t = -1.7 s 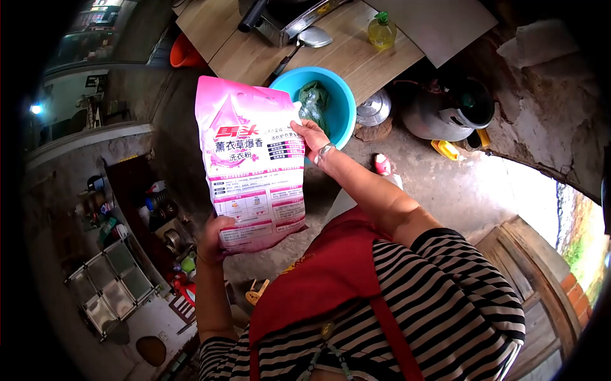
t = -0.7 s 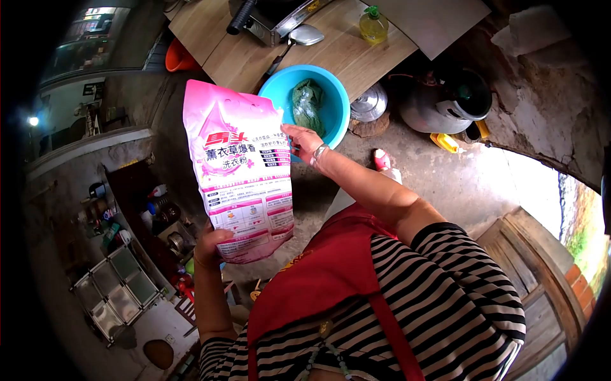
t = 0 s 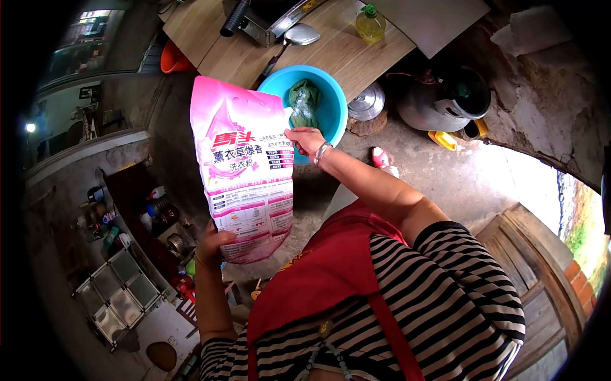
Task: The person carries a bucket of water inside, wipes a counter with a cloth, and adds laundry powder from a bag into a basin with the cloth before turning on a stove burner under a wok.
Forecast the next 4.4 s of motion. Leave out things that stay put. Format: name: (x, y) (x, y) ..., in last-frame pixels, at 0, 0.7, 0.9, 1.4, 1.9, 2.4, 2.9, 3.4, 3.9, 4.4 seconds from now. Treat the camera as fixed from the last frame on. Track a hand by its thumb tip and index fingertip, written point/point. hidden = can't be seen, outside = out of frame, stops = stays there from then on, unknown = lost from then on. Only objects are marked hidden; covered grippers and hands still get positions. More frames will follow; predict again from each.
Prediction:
left hand: (229, 236)/(238, 207) (229, 237)/(240, 207) (230, 237)/(240, 209) (231, 239)/(242, 210) (234, 239)/(245, 209) (230, 236)/(241, 207) (229, 231)/(238, 203) (217, 219)/(228, 195) (216, 219)/(230, 196) (221, 227)/(232, 203)
right hand: (285, 130)/(286, 136) (285, 128)/(285, 133) (286, 128)/(286, 132) (291, 127)/(293, 131) (287, 130)/(287, 135) (286, 130)/(284, 137) (287, 123)/(282, 131) (289, 122)/(279, 127) (294, 122)/(285, 127) (294, 117)/(285, 124)

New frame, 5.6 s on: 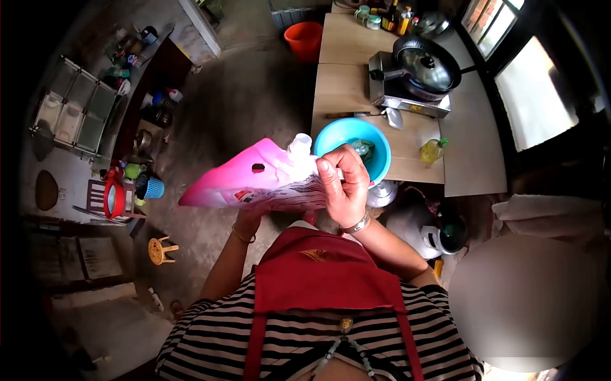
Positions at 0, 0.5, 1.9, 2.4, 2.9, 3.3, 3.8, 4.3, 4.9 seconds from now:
pink laundry powder bag: (267, 183) (278, 165) (286, 163) (288, 165) (287, 170) (295, 180) (303, 194) (299, 196) (309, 228)
left hand: (268, 211)/(272, 195) (240, 180)/(242, 167) (249, 164)/(254, 155) (249, 167)/(254, 158) (243, 172)/(248, 162) (240, 172)/(247, 168) (245, 176)/(249, 174) (258, 186)/(261, 184) (316, 221)/(319, 215)
right hand: (321, 163)/(325, 166) (301, 188)/(299, 191) (324, 189)/(331, 175) (337, 188)/(337, 185) (325, 196)/(331, 187) (305, 197)/(314, 190) (299, 204)/(308, 200) (315, 220)/(326, 210) (374, 258)/(383, 246)

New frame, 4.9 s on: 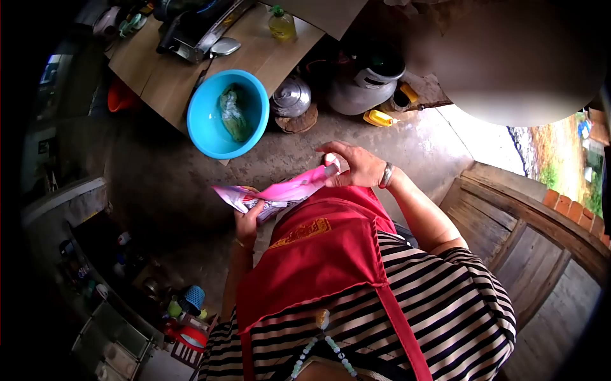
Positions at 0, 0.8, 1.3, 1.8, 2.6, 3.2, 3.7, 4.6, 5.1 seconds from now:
pink laundry powder bag: (279, 193) (350, 141) (359, 126) (354, 120) stops
blue plastic basin with green cloth: (228, 114) (228, 114) (228, 114) (228, 114) (228, 114) (230, 113) (322, 142) (465, 166) (460, 158)
left hand: (262, 199)/(258, 192) (274, 211)/(273, 209) (278, 230)/(278, 230) (282, 239)/(281, 238) (222, 155)/(232, 155) (230, 147)/(232, 143) (305, 178)/(305, 172) (447, 178)/(444, 171) (446, 173)/(444, 165)
right hand: (329, 177)/(325, 155) (360, 140)/(361, 141) (372, 121)/(373, 123) (364, 118)/(365, 121) (404, 165)/(406, 166) (401, 202)/(399, 202) (420, 215)/(419, 215) (476, 208)/(465, 201) (464, 189)/(460, 185)

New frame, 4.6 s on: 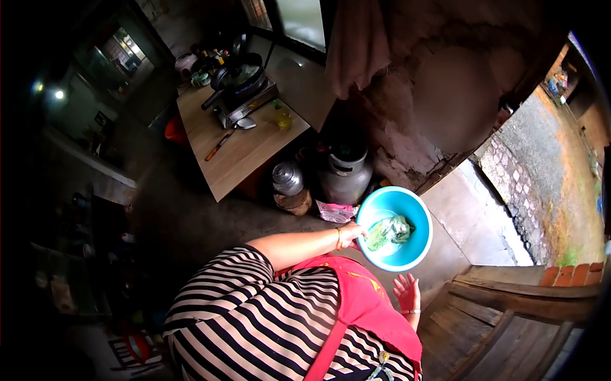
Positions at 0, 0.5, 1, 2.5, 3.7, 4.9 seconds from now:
blue plastic basin with green cloth: (393, 229) (389, 220) (384, 229) (351, 203) (340, 197) (344, 205)
left hand: (367, 236)/(370, 232) (363, 228)/(367, 226) (357, 236)/(360, 234) (217, 116)/(214, 116) stops
right hand: (416, 280)/(408, 274) (395, 254)/(394, 252) (392, 263)/(391, 261) (334, 231)/(343, 232) (327, 223)/(333, 228) (331, 233)/(336, 236)

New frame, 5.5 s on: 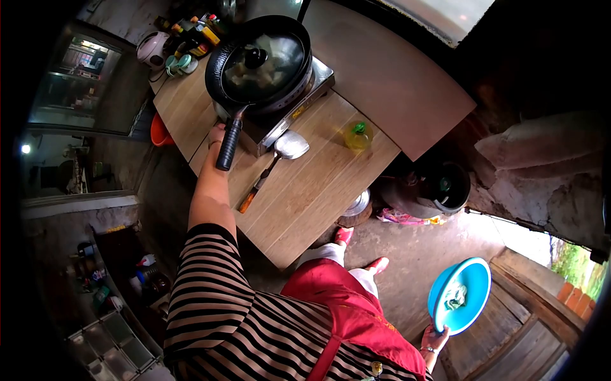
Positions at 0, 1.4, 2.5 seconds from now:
blue plastic basin with green cloth: (459, 296) (446, 301) (443, 297)
left hand: (233, 129)/(227, 129) (219, 129)/(220, 124) (225, 141)/(219, 132)
right hand: (446, 324)/(444, 318) (435, 329)/(433, 326) (435, 324)/(433, 322)

